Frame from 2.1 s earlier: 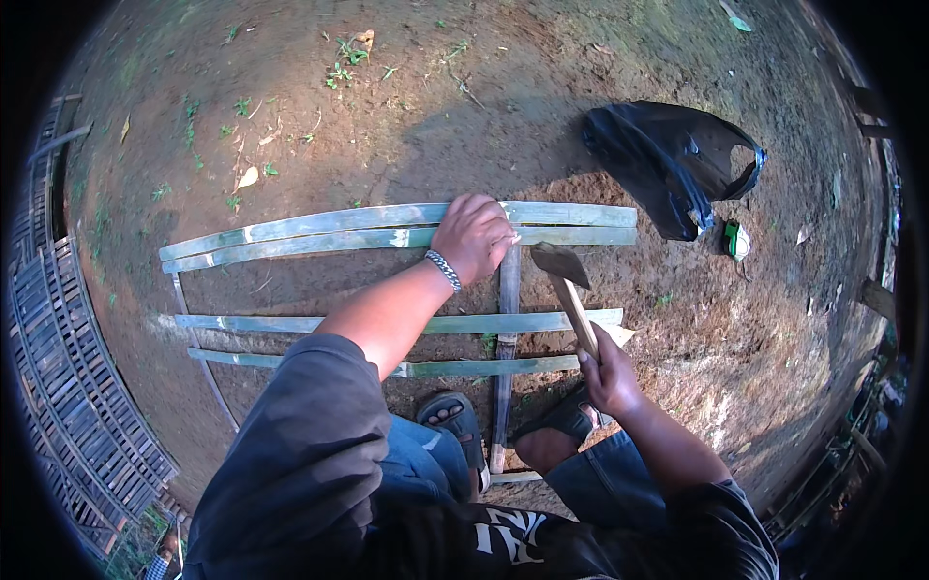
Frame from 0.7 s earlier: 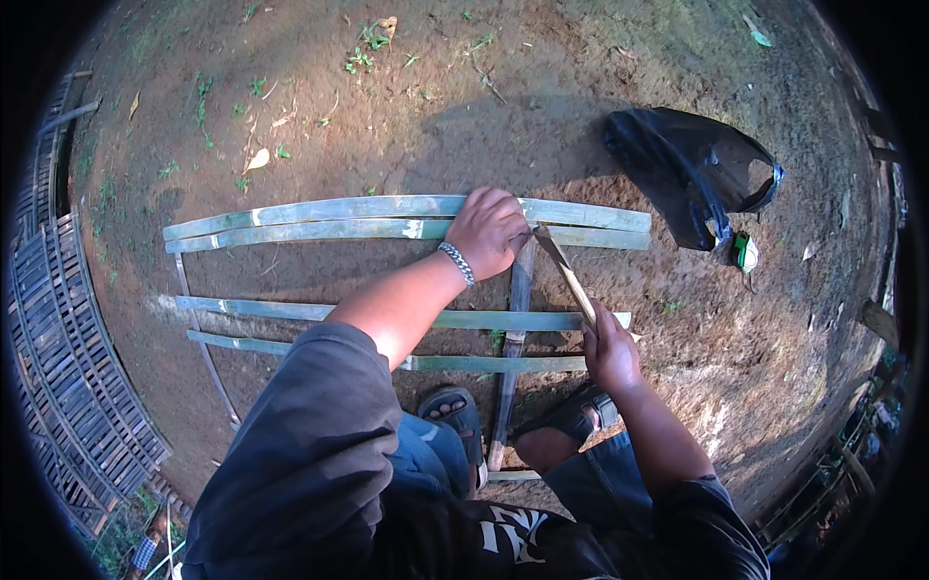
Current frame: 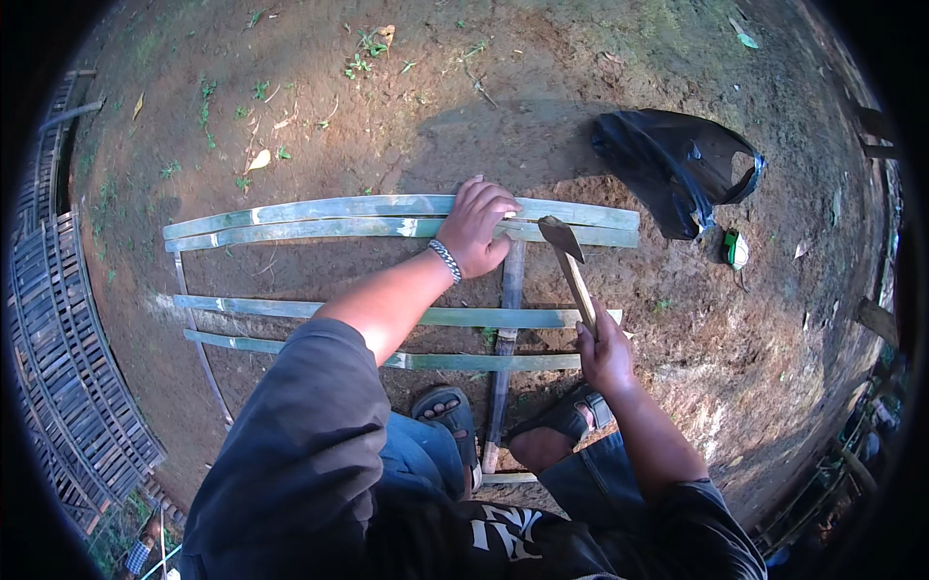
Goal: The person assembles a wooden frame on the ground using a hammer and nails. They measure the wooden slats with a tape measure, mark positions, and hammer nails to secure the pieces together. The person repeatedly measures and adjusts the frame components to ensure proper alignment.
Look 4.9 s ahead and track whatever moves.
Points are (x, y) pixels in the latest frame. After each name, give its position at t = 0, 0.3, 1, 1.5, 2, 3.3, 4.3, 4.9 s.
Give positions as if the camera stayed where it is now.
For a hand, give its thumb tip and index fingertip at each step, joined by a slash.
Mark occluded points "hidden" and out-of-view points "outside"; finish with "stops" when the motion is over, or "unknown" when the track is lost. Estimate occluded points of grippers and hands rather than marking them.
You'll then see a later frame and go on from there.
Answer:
wooden-handled hatchet hammer: (572, 271) (575, 273) (573, 262) (561, 273) (574, 271) (675, 310) (677, 318) (677, 318)
green bamboo slat: (430, 316) (430, 316) (430, 316) (430, 316) (430, 316) (430, 316) (430, 316) (350, 301)
left hand: (505, 230)/(518, 209) (496, 190)/(493, 159) (498, 191)/(489, 151) (498, 190)/(490, 149) (500, 191)/(491, 150) (493, 192)/(488, 153) (487, 364)/(498, 336) (489, 376)/(492, 356)
right hand: (581, 330)/(589, 301) (583, 332)/(590, 301) (584, 323)/(591, 289) (579, 325)/(586, 292) (583, 321)/(590, 297) (671, 355)/(690, 340) (711, 204)/(716, 196) (580, 318)/(577, 293)

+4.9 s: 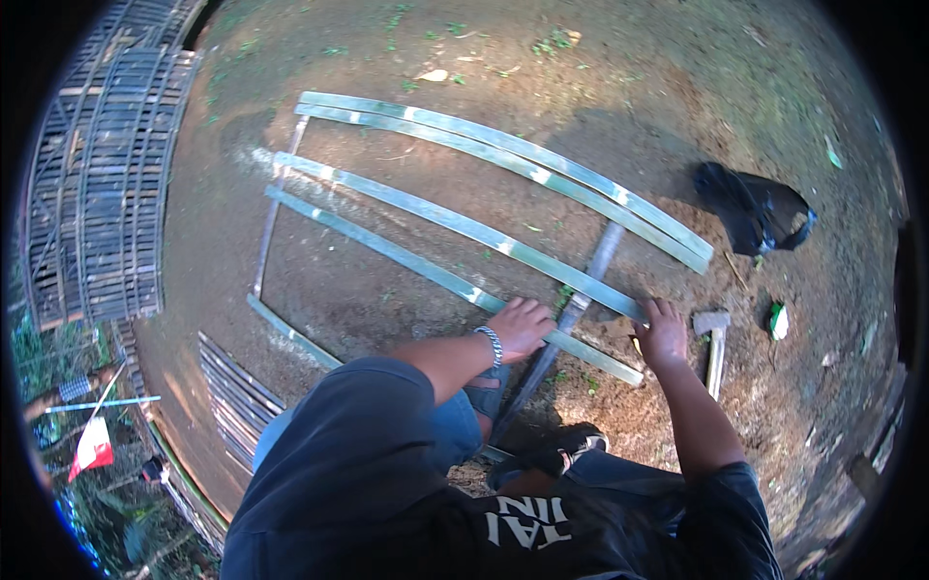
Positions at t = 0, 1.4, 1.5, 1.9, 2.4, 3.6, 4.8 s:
green tape measure: (777, 320) (762, 311) (748, 327) (740, 347) (742, 358) (585, 370) (565, 415)
black plastic bag: (755, 209) (755, 209) (755, 209) (721, 154) (705, 166) (743, 196) (743, 196)
green bamboo slat: (453, 220) (492, 258) stops
left hand: (539, 345)/(550, 326) (612, 340)/(622, 320) (693, 339)/(705, 323) (723, 184)/(722, 180) (724, 193)/(718, 182) (566, 338)/(561, 349) (631, 201)/(634, 191)
right hand: (636, 325)/(641, 303) (746, 319)/(769, 305) (734, 338)/(756, 317) (724, 355)/(751, 335) (726, 368)/(752, 348) (584, 369)/(582, 358) (559, 409)/(565, 399)

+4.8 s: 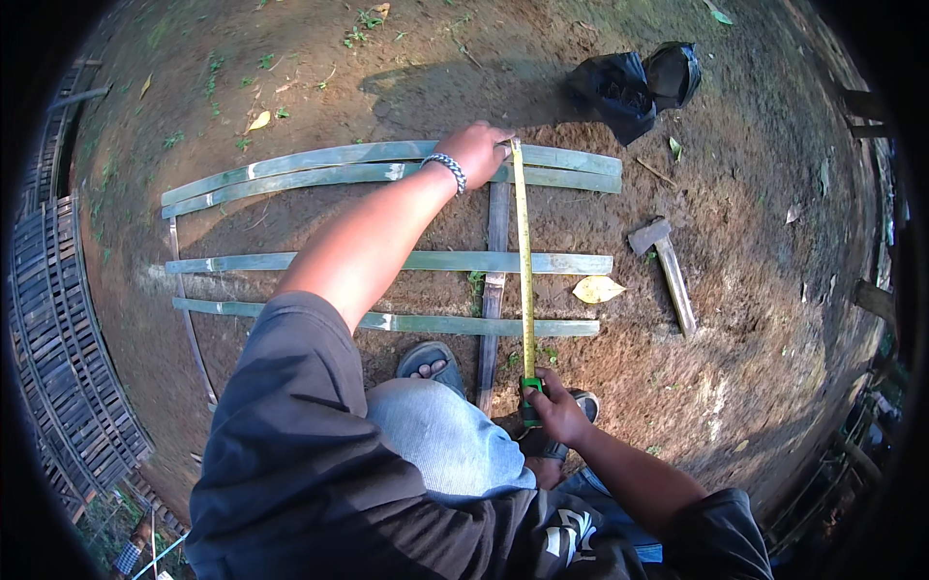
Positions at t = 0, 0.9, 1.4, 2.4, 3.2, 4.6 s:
green tape measure: (533, 396) (505, 386) stops
green bamboo slat: (414, 261) (371, 264) (377, 263) stops
left hand: (506, 150)/(507, 136) (483, 264)/(492, 239) (479, 279)/(492, 256) stops
right hand: (526, 391)/(529, 376) (495, 388)/(506, 374) stops

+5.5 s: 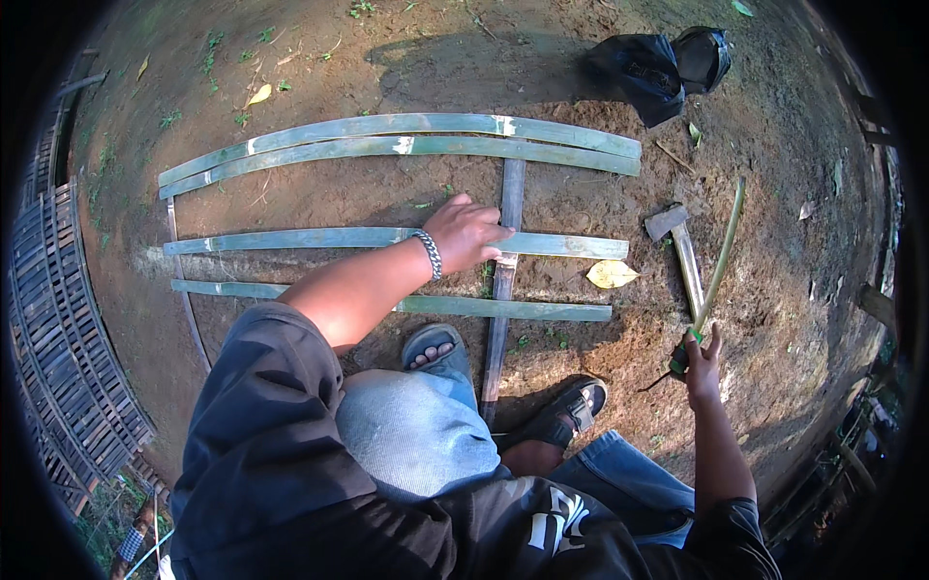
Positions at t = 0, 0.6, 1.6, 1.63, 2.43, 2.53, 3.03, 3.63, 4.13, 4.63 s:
green tape measure: (687, 352) (742, 302) stops
right hand: (692, 336)/(714, 328) (667, 259)/(686, 227) (561, 274)/(538, 239) (562, 274)/(538, 239) (557, 281)/(532, 240) unknown

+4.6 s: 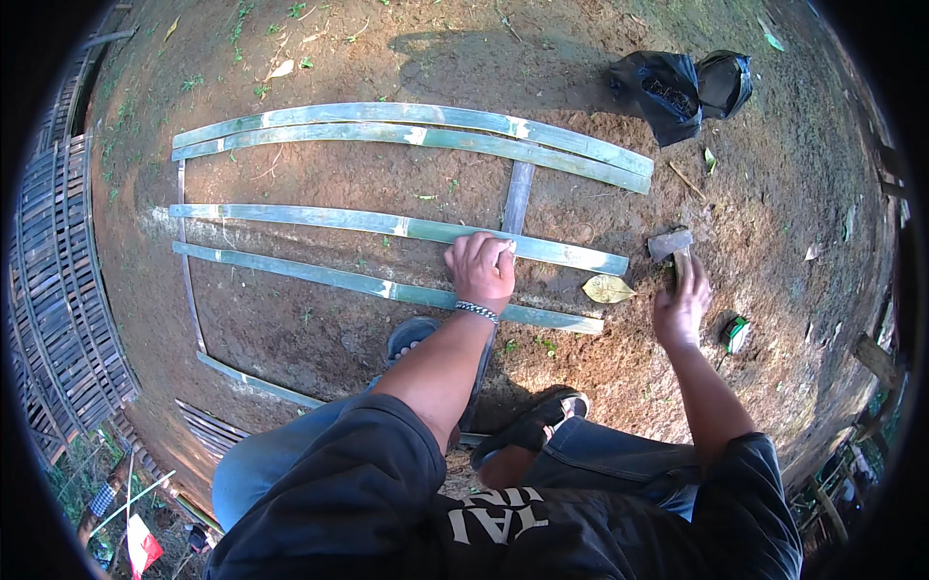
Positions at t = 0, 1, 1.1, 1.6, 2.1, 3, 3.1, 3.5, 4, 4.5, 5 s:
wooden-handled hatchet hammer: (681, 265) (560, 278) (554, 275) (561, 277) (557, 275) (557, 270) (563, 264) (571, 177) (571, 174) (562, 281) (556, 278)
left hand: (509, 251)/(509, 245) (509, 251)/(507, 249) (509, 250)/(506, 249) (509, 251)/(507, 248) (509, 251)/(508, 249) (510, 250)/(508, 249) (510, 249)/(507, 247) (512, 250)/(511, 240) (477, 194)/(448, 162) (474, 203)/(451, 161) (473, 202)/(451, 161)
right hand: (661, 294)/(681, 256) (586, 331)/(589, 304) (584, 328)/(587, 301) (591, 327)/(592, 300) (590, 326)/(591, 298) (591, 324)/(594, 299) (586, 317)/(591, 291) (555, 236)/(566, 226) (554, 239)/(567, 234) (593, 330)/(595, 304) (588, 323)/(590, 296)

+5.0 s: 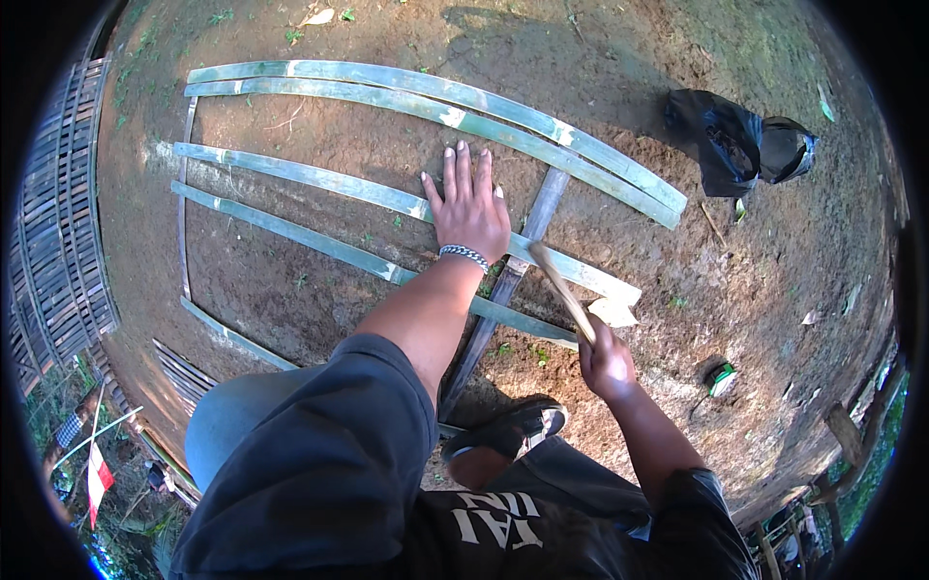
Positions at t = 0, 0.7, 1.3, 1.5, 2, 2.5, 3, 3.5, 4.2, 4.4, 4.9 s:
wooden-handled hatchet hammer: (563, 291) (565, 287) (572, 300) (565, 301) (556, 297) (557, 295) (574, 282) (574, 301) (567, 286) (625, 293) (758, 469)
right hand: (584, 340)/(592, 315) (587, 344)/(594, 324) (547, 362)/(550, 353) (532, 364)/(533, 355) (529, 360)/(532, 351) (581, 350)/(587, 326) (594, 338)/(598, 317) (586, 338)/(592, 320) (595, 339)/(599, 322) (630, 349)/(638, 333) (732, 517)/(740, 516)

